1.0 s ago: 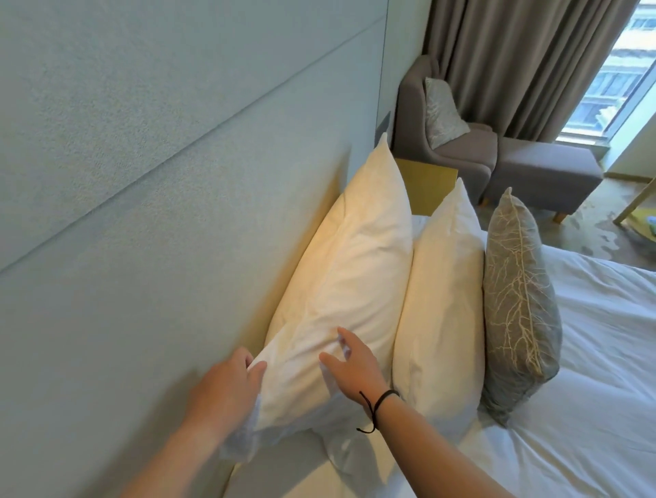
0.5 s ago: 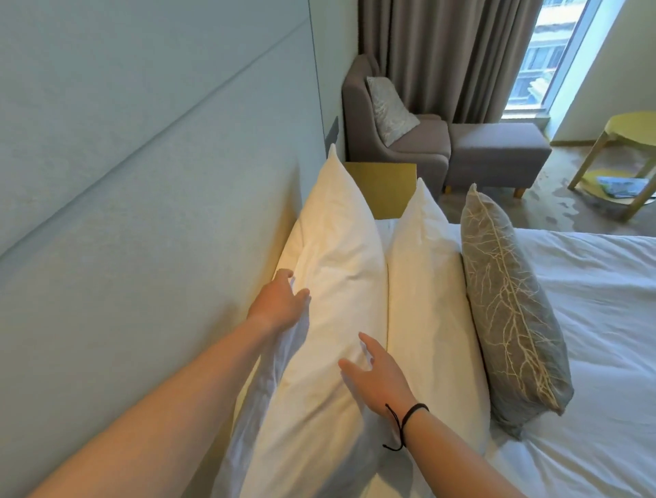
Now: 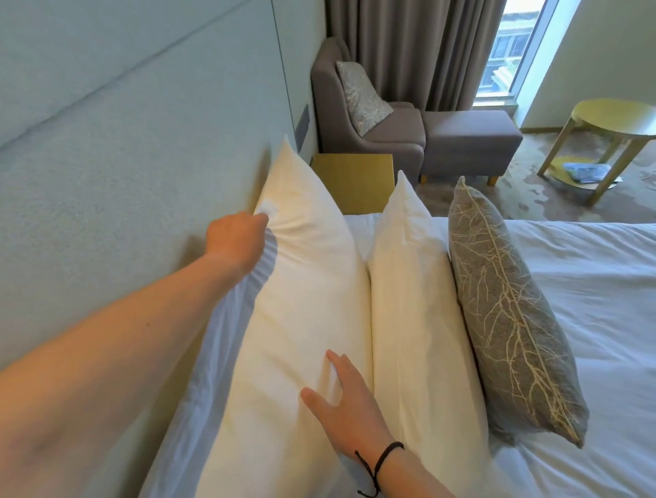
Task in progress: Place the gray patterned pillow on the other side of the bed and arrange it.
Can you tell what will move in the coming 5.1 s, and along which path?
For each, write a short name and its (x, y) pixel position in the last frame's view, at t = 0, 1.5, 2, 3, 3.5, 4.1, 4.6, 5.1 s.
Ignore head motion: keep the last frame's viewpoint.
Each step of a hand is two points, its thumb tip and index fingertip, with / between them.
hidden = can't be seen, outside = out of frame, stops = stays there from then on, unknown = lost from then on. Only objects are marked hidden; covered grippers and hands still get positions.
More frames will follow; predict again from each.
large white pillow: (292, 344) (283, 342) (259, 343) stops
smaller white pillow: (420, 339) (420, 339) (420, 343) (429, 371) (427, 380) (421, 348) (413, 321) (417, 317)
left hand: (245, 232)/(256, 229) outside outside outside (375, 475)/outside (395, 352)/(389, 374) (390, 251)/(383, 266) (383, 257)/(374, 247)
right hand: (306, 386)/(333, 347) outside/(282, 428) outside/(434, 460) outside/(474, 469) outside/(440, 468) (425, 404)/(439, 374) (409, 349)/(423, 327) (442, 377)/(443, 330)

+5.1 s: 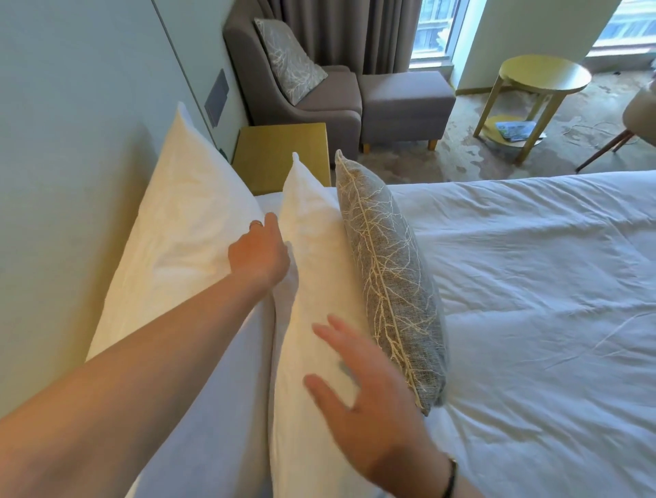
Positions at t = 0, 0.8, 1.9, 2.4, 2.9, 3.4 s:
smaller white pillow: (318, 298) (318, 298) (318, 298) (318, 298) (288, 372) (284, 395)
gray branch-patterned pillow: (392, 277) (394, 269) (352, 310) (365, 308) (372, 317) (375, 320)
left hand: (281, 238)/(271, 227) (420, 326)/(411, 323) (319, 332)/(293, 365) (311, 453)/(277, 406) outside outside
right hand: (304, 376)/(309, 320) (427, 308)/(439, 290) (362, 309)/(374, 302) (379, 337)/(396, 321) (331, 432)/(364, 352) (335, 440)/(358, 358)

